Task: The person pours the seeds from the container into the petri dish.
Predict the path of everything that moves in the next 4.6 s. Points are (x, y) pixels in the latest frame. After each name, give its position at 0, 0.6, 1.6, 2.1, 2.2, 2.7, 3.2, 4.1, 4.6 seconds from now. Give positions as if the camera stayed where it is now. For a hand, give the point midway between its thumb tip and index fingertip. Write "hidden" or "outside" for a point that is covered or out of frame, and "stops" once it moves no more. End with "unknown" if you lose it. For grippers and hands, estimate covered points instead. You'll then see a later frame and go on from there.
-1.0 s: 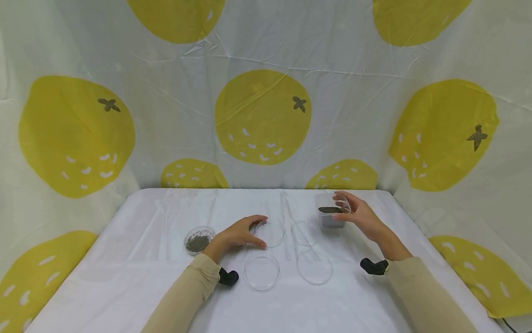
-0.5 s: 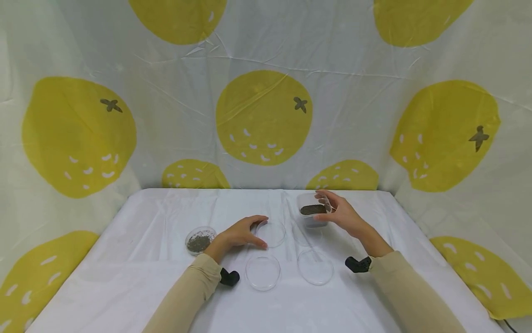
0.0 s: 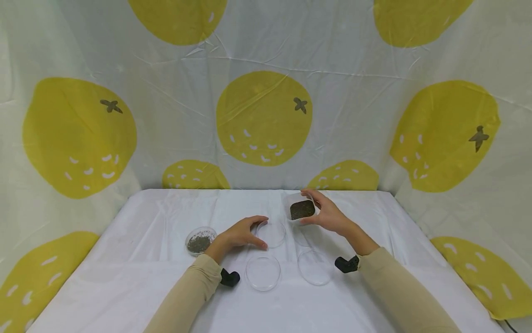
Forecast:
clear square seed container: (299, 209) (288, 208) (281, 211) (280, 211) stops
right hand: (306, 206) (295, 207) (287, 211) (285, 212) stops

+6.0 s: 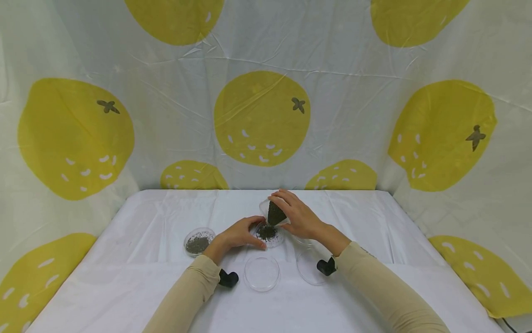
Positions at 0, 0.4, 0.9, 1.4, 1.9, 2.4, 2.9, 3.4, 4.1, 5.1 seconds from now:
clear square seed container: (275, 212) (276, 212) (277, 209) (278, 205) (283, 204) (295, 203) (326, 210) (354, 225) stops
right hand: (280, 213) (281, 211) (283, 207) (285, 202) (293, 196) (303, 195) (335, 203) (362, 217) (368, 221) (368, 196)

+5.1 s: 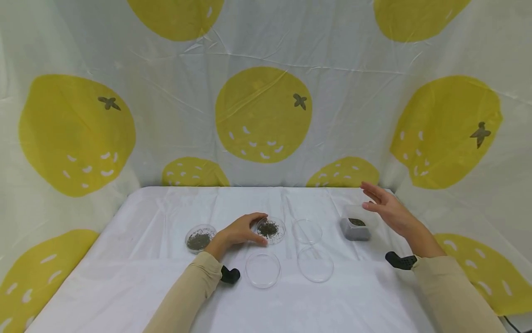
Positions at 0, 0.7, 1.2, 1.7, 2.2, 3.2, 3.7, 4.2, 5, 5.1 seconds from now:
clear round petri dish lid: (307, 231) (307, 231) (307, 231) (307, 231) (307, 231) (307, 231) (307, 229) (303, 226) (294, 224) (293, 224)
right hand: (370, 194) (341, 193) (321, 208) (314, 219) (313, 227) (315, 231) (309, 229) (304, 224) (297, 221) (297, 221)

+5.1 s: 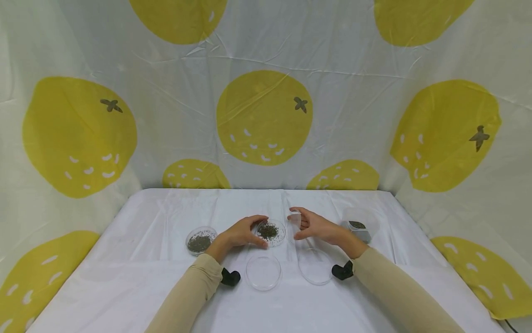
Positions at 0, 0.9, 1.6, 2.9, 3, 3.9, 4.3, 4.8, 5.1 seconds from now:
clear round petri dish lid: (293, 226) (278, 229) (269, 232) stops
left hand: (274, 232) (273, 233) (273, 232) (272, 232) (272, 232) (270, 225) (260, 237) (258, 270) (259, 274)
right hand: (297, 223) (282, 229) (279, 231) (277, 232) (277, 232) (293, 217) (314, 212) (352, 208) (367, 206)

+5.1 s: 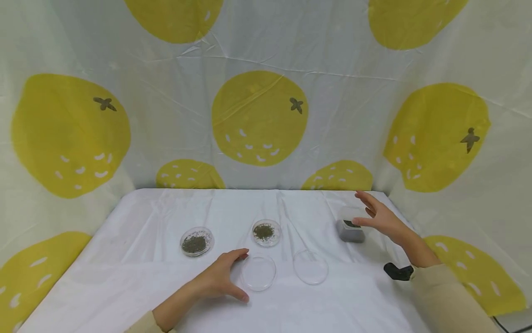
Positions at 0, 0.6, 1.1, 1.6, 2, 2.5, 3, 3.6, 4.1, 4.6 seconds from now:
clear square seed container: (352, 226) (352, 226) (349, 225) (341, 218) (326, 213) (309, 218) (297, 223) (283, 231) (279, 239) (273, 243)
right hand: (361, 206) (363, 218) (360, 220) (350, 210) (333, 207) (316, 213) (303, 221) (290, 229) (284, 237) (279, 244)

